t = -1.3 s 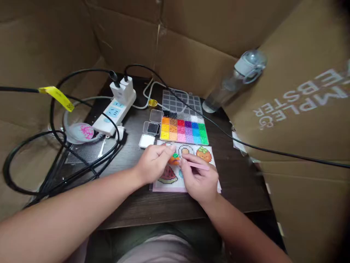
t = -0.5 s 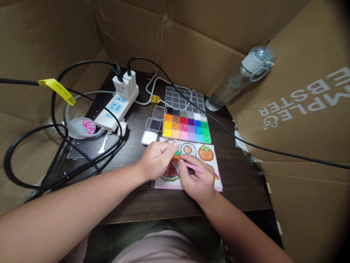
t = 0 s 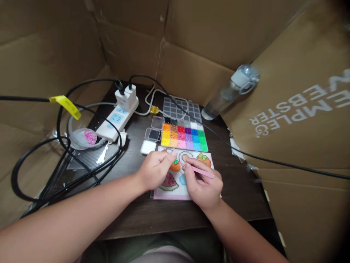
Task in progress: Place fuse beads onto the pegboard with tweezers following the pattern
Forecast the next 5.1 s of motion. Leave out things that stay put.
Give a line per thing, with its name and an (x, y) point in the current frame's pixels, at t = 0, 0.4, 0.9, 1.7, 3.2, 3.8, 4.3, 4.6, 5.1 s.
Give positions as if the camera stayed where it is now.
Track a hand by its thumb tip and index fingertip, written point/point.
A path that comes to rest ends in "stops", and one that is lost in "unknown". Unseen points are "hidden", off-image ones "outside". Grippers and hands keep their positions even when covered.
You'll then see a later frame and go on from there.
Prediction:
pink tweezers: (199, 171) (193, 128) (195, 127) hidden (193, 168) (194, 164) stops
right hand: (188, 164)/(186, 160) (188, 126)/(186, 126) (187, 123)/(185, 123) unknown

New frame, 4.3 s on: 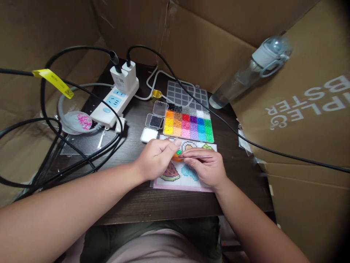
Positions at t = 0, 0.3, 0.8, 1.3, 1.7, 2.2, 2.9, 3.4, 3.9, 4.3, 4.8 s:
pink tweezers: (197, 156) (197, 156) (197, 156) (214, 138) (207, 111) (205, 112) (204, 114) (204, 114) (207, 115) (209, 143) (196, 154)
right hand: (185, 158)/(182, 156) (184, 158)/(182, 157) (184, 158)/(181, 157) (201, 137)/(197, 136) (196, 107)/(191, 109) (195, 109)/(191, 113) (194, 109)/(189, 113) (194, 109)/(189, 113) (197, 108)/(195, 111) (198, 141)/(193, 142) (185, 154)/(181, 154)

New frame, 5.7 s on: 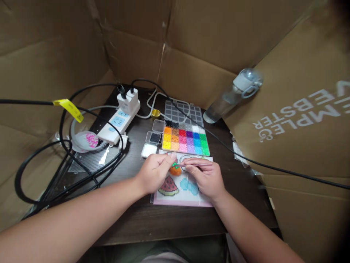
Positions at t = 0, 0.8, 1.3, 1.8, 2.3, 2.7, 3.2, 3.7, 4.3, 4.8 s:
pink tweezers: (196, 165) (199, 130) (197, 131) (194, 147) (191, 167) (191, 166) (190, 166) (193, 163) (199, 131) (202, 131)
right hand: (186, 165)/(183, 165) (190, 127)/(185, 130) (189, 127)/(185, 131) unknown

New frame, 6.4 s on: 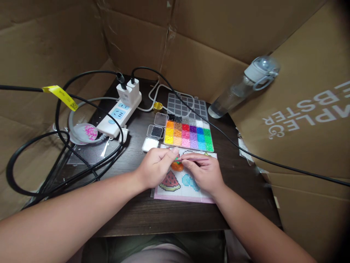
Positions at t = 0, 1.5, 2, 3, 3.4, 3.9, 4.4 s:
pink tweezers: (192, 159) (201, 137) (194, 159) (194, 158) (207, 137) (196, 122) (198, 146)
right hand: (183, 160)/(180, 160) (192, 137)/(188, 138) (185, 159)/(181, 158) (185, 159)/(181, 158) (196, 135)/(193, 135) (191, 119)/(185, 121) (190, 145)/(187, 146)

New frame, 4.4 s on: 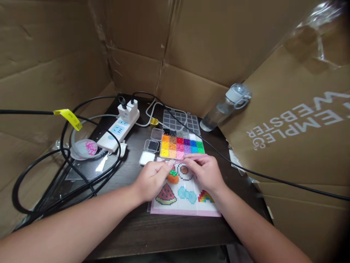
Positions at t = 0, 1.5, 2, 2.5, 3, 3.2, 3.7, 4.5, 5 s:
pink tweezers: (191, 159) (188, 167) (187, 167) (196, 154) (187, 136) (195, 138) (194, 176) stops
right hand: (184, 157)/(181, 159) (179, 168)/(177, 169) (179, 169)/(176, 169) (187, 153)/(184, 154) (182, 135)/(179, 135) (187, 138)/(184, 138) (187, 176)/(184, 176) stops

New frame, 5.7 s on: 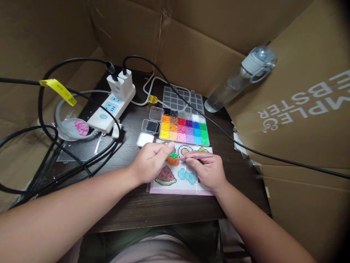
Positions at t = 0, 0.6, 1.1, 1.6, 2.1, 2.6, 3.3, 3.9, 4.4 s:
pink tweezers: (194, 158) (208, 138) (191, 116) (201, 145) (197, 157) stops
right hand: (187, 158)/(183, 159) (198, 137)/(193, 138) (185, 115)/(180, 117) (191, 143)/(187, 145) (189, 156)/(185, 158) stops

